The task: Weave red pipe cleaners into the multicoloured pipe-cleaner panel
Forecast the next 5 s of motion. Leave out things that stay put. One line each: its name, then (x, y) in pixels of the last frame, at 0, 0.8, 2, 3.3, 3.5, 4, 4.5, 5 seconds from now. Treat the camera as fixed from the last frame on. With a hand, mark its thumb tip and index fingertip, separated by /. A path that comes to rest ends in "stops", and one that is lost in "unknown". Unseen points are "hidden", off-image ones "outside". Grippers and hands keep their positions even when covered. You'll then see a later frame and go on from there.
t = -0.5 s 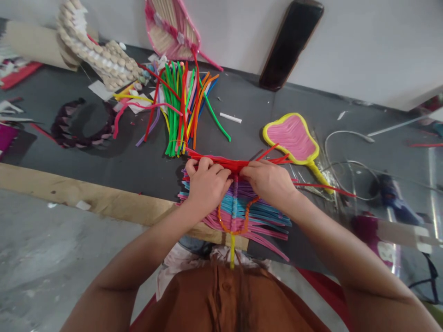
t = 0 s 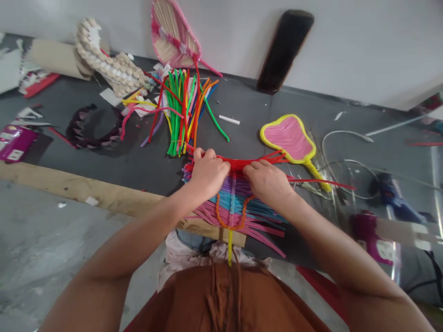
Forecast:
left hand: (224, 169)/(223, 176) (214, 165)/(217, 170) (179, 168)/(180, 155) (215, 168)/(219, 167) (219, 170)/(222, 168) (223, 169)/(223, 169) (223, 171)/(228, 169) (228, 166)/(229, 168)
right hand: (248, 174)/(246, 176) (236, 200)/(226, 191) (262, 174)/(261, 174) (256, 164)/(252, 167) (251, 171)/(247, 170) (248, 171)/(245, 171) (244, 167)/(241, 170) (241, 165)/(239, 169)

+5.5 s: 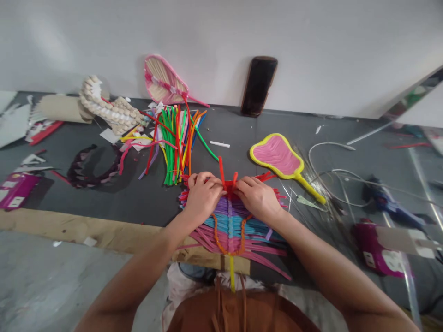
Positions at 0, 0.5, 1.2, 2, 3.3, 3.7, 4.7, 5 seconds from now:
red pipe cleaner: (229, 188) (229, 188) (229, 185) (229, 189) (230, 185) (231, 189) (240, 189) (240, 189)
left hand: (224, 188)/(223, 192) (225, 190)/(225, 192) (226, 189)/(225, 190) (224, 192)/(224, 194) (229, 184)/(223, 194) (220, 185)/(214, 200) (228, 187)/(231, 192) (221, 192)/(231, 192)
right hand: (236, 188)/(234, 190) (235, 190)/(234, 193) (235, 188)/(234, 191) (237, 188)/(238, 193) (235, 186)/(230, 182) (241, 187)/(244, 187) (245, 188)/(245, 188) (245, 189)/(246, 189)

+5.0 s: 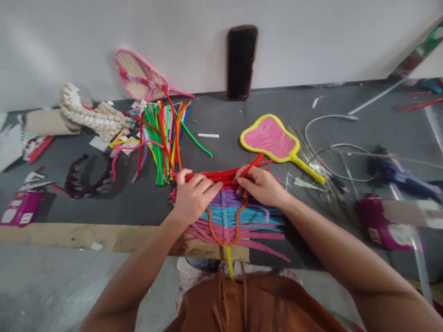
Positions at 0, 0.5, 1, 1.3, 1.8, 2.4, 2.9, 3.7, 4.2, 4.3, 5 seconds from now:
left hand: (212, 186)/(223, 185) (215, 187)/(221, 187) (218, 182)/(219, 182) (216, 184)/(220, 181) (214, 192)/(223, 186) (224, 220)/(220, 186) (224, 210)/(219, 182) (228, 211)/(219, 178) (220, 216)/(207, 180) (222, 234)/(207, 194) (231, 234)/(236, 209)
right hand: (236, 180)/(237, 179) (237, 197)/(226, 197) (224, 184)/(227, 182) (224, 183)/(227, 182) (234, 185)/(226, 181) (236, 194)/(226, 184) (235, 192)/(225, 182) (221, 205)/(221, 178) (232, 192)/(222, 170) (244, 188)/(231, 166) (296, 240)/(283, 217)

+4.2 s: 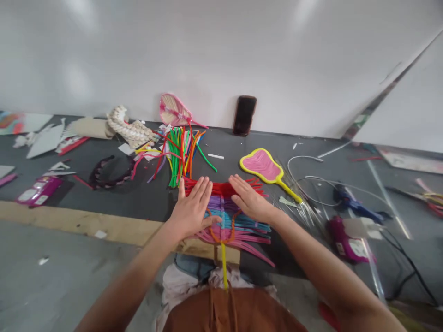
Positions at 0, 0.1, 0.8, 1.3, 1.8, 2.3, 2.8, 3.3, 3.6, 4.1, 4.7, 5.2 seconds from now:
multicoloured pipe-cleaner panel: (223, 211) (222, 212) (223, 211) (225, 184) (205, 186) (224, 205) (230, 213) (228, 213) (226, 212) (217, 211) (221, 210) (226, 214)
left hand: (220, 215)/(213, 185) (220, 229)/(212, 195) (226, 234)/(233, 214) (196, 208)/(207, 199) (174, 206)/(174, 194) (199, 217)/(199, 209) unknown
right hand: (232, 196)/(226, 180) (242, 191)/(233, 176) (279, 239)/(270, 223) (289, 230)/(274, 214) (288, 173)/(266, 168) (259, 183)/(251, 179) (254, 186)/(245, 183) (253, 196)/(250, 196) (250, 192)/(247, 191) (238, 185)/(228, 179) (242, 185)/(234, 177) (251, 204)/(244, 187)

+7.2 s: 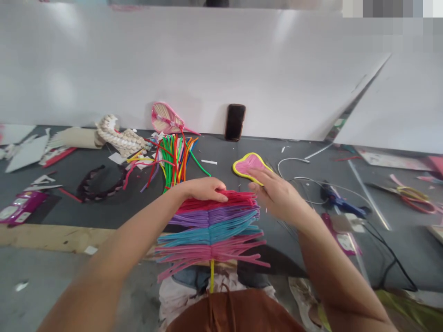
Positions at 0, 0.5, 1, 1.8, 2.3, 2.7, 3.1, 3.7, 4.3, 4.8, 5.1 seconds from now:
multicoloured pipe-cleaner panel: (210, 228) (207, 229) (206, 230) (216, 224) (216, 224) (216, 226) (220, 228) (230, 206) (223, 208) (223, 210) (223, 211)
left hand: (230, 201)/(222, 202) (228, 203)/(227, 206) (228, 204)/(227, 207) (222, 230)/(218, 200) (221, 230)/(214, 197) (188, 222)/(183, 197) (155, 249)/(143, 239) (188, 228)/(186, 204) (206, 233)/(204, 234) stops
right hand: (244, 188)/(237, 176) (222, 218)/(235, 186) (222, 217)/(229, 194) (224, 207)/(222, 191) (219, 218)/(221, 197) (222, 194)/(218, 193) (227, 199)/(231, 200) (253, 177)/(252, 179) (244, 190)/(237, 183) (241, 185)/(235, 185) (239, 189)/(232, 184)

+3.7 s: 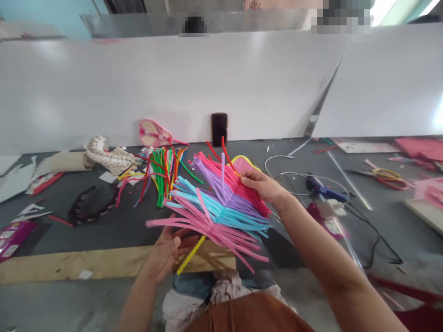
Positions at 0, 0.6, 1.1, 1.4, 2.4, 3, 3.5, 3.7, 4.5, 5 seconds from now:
multicoloured pipe-cleaner panel: (221, 208) (216, 212) (217, 215) (217, 215) (201, 212) (197, 212) (197, 204) (207, 210) (208, 226) (208, 226)
left hand: (183, 236)/(181, 213) (202, 239)/(202, 241) (202, 241)/(202, 244) (202, 241)/(202, 243) (182, 245)/(196, 227) (186, 249)/(183, 230) (171, 244)/(178, 235) (171, 245)/(187, 231) (198, 232)/(197, 228) (199, 231)/(197, 223)
right hand: (239, 179)/(240, 181) (233, 192)/(227, 186) (230, 188)/(226, 188) (229, 192)/(223, 188) (260, 183)/(255, 182) (212, 182)/(212, 183) (212, 188)/(212, 184) (218, 186)/(214, 181) (240, 180)/(238, 181) (234, 250)/(230, 230)

